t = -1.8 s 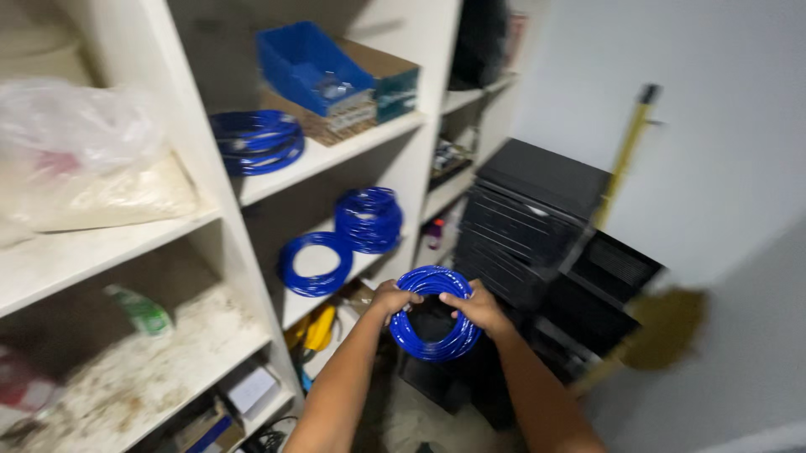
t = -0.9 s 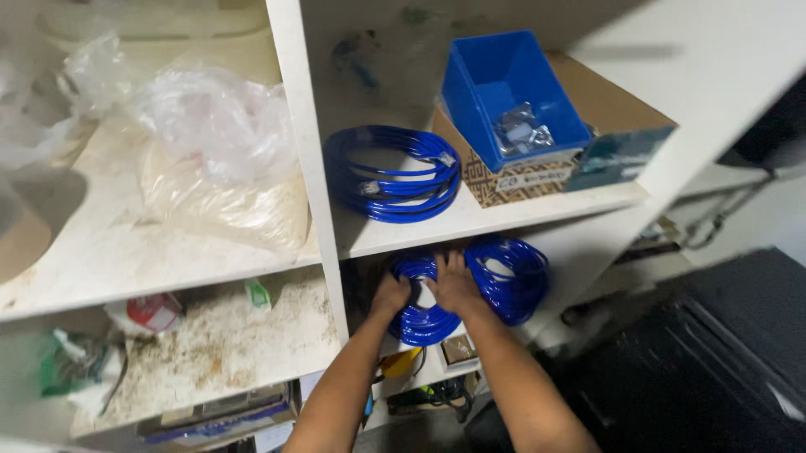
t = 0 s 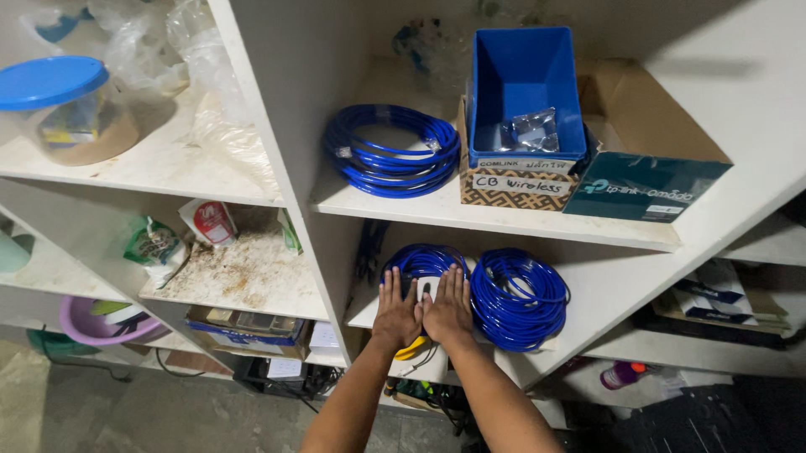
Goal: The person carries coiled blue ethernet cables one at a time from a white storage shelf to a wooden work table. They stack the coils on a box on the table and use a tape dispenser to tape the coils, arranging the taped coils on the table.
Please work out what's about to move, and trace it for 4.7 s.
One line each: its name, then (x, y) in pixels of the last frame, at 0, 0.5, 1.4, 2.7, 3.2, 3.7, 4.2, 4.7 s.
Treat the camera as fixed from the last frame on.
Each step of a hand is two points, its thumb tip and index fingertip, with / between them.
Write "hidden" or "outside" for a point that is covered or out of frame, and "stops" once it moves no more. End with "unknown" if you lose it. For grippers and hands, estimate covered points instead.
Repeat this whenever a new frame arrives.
coiled blue ethernet cable: (424, 287) (417, 274) (422, 280) (436, 283) (443, 288) (419, 296) hidden hidden
thick bundle of blue ethernet cable: (518, 298) (518, 298) (518, 298) (524, 292) (530, 296) (489, 306) hidden hidden
left hand: (420, 304)/(412, 276) (416, 296)/(403, 264) (420, 305)/(409, 283) (457, 313)/(457, 283) (448, 335)/(454, 294) (309, 334)/(304, 307) outside outside
right hand: (425, 292)/(448, 270) (424, 286)/(444, 262) (427, 295)/(441, 274) (483, 314)/(502, 277) (484, 323)/(512, 265) (302, 319)/(303, 305) outside outside

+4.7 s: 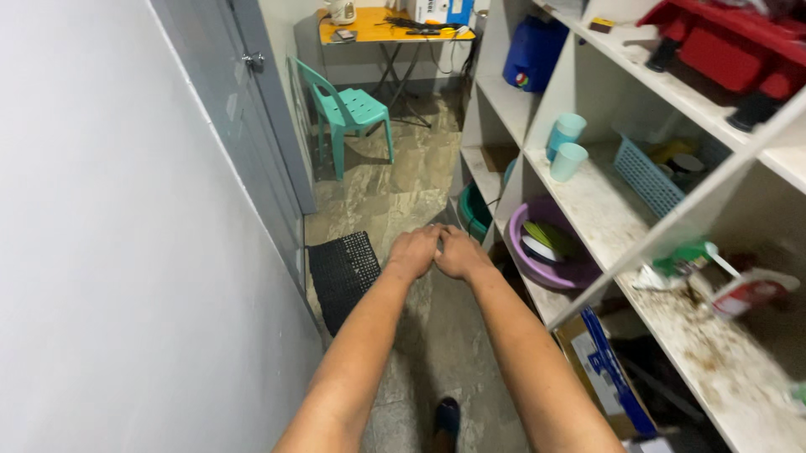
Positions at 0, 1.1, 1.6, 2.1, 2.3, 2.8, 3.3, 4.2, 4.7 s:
left hand: (433, 249)/(438, 225) (404, 112)/(410, 94) (385, 73)/(393, 50) (397, 47)/(403, 24) (403, 45)/(408, 23) (411, 33)/(418, 13) (419, 19)/(427, 1) outside outside
right hand: (432, 252)/(438, 229) (408, 108)/(408, 93) (385, 70)/(391, 51) (396, 42)/(401, 21) (402, 38)/(408, 20) (410, 30)/(418, 13) (418, 14)/(428, 1) outside outside

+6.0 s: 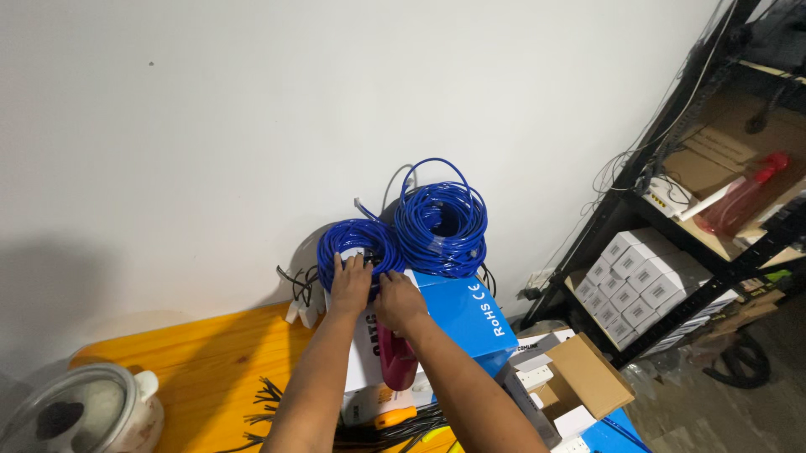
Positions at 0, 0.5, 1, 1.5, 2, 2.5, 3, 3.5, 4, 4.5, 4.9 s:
coiled blue ethernet cable: (358, 252) (339, 223) (358, 216) (361, 249) (357, 252) (358, 261) (360, 263) (360, 251) (356, 258) (373, 269) (432, 304)
left hand: (362, 287)/(367, 267) (345, 240)/(339, 222) (287, 213)/(325, 223) (340, 238)/(332, 248) (333, 247)/(325, 251) (337, 250)/(328, 252) (339, 247)/(331, 249) (334, 234)/(331, 239) (330, 240)/(323, 245) (349, 243)/(340, 244) (412, 275)/(394, 225)
right hand: (377, 296)/(383, 275) (370, 276)/(384, 274) (371, 227)/(370, 225) (384, 245)/(385, 249) (380, 248)/(398, 228) (378, 253)/(387, 233) (378, 262)/(377, 254) (379, 242)/(386, 253) (378, 256)/(376, 256) (394, 274)/(395, 273) (453, 297)/(462, 309)

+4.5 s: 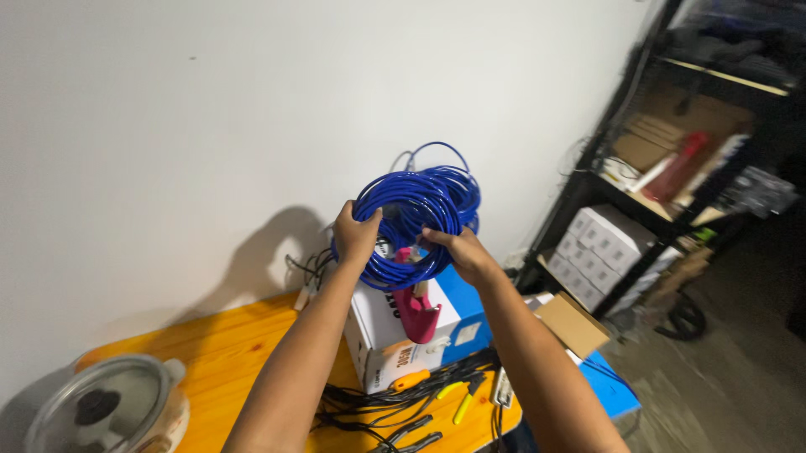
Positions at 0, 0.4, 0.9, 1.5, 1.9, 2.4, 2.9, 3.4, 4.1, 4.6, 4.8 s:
coiled blue ethernet cable: (404, 230) (464, 252) (568, 357) outside outside outside hidden hidden hidden hidden hidden
left hand: (379, 210)/(368, 213) (443, 230)/(427, 186) (567, 313)/(580, 303) outside outside outside unknown
right hand: (426, 231)/(424, 232) (478, 248)/(486, 257) (585, 347)/(590, 333) outside outside unknown

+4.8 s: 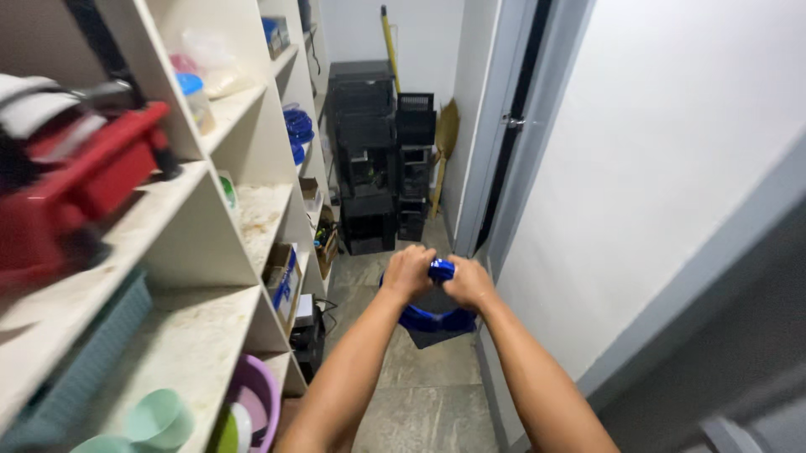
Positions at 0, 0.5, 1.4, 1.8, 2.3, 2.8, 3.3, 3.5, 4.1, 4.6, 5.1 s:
coiled blue ethernet cable: (432, 297) (441, 221) (391, 163) (366, 137) (303, 156) (262, 162) (258, 163) (252, 158) (247, 170) (249, 162) (251, 154)
left hand: (430, 277)/(430, 263) (426, 204)/(424, 197) (385, 155)/(385, 140) (351, 137)/(339, 115) (275, 156)/(267, 144) (239, 149)/(226, 141) (256, 152)/(232, 155) (282, 150)/(253, 149) (281, 181)/(255, 162) (285, 167)/(251, 160) (284, 172)/(252, 156)
right hand: (447, 281)/(446, 268) (451, 210)/(453, 199) (394, 149)/(396, 143) (366, 131)/(369, 127) (299, 146)/(298, 140) (252, 150)/(247, 137) (236, 148)/(233, 147) (249, 149)/(242, 146) (254, 158)/(241, 153) (252, 154)/(242, 142) (255, 152)/(244, 140)

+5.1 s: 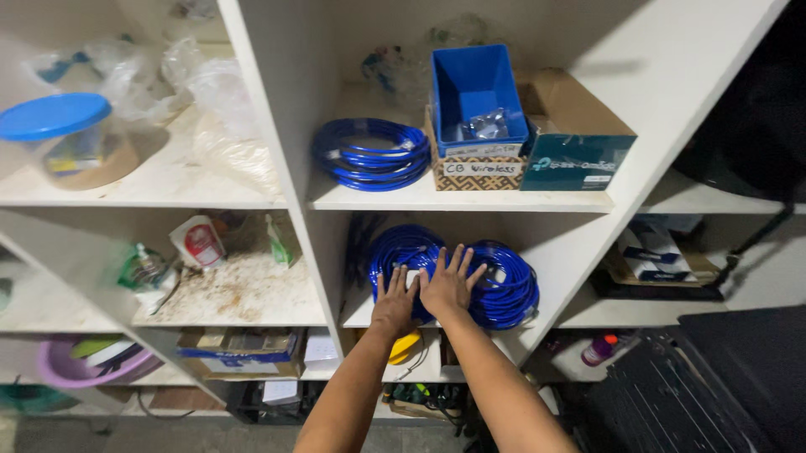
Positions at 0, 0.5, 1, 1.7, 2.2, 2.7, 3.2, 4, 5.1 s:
thick bundle of blue ethernet cable: (499, 284) (499, 284) (492, 280) (494, 281) (493, 279) (497, 275) (484, 283) stops
left hand: (419, 325)/(418, 270) (412, 329)/(404, 283) (407, 307)/(412, 264) (412, 316)/(414, 292) (445, 309)/(412, 274) (452, 266)/(439, 239) (467, 249)/(459, 246) (473, 255)/(461, 261) (454, 258)/(431, 247)
right hand: (423, 272)/(446, 249) (412, 300)/(419, 280) (461, 318)/(485, 273) (482, 326)/(485, 288) (465, 318)/(482, 265) (512, 246)/(516, 232) (524, 259)/(513, 247) (532, 265)/(516, 262) (538, 286)/(500, 278)

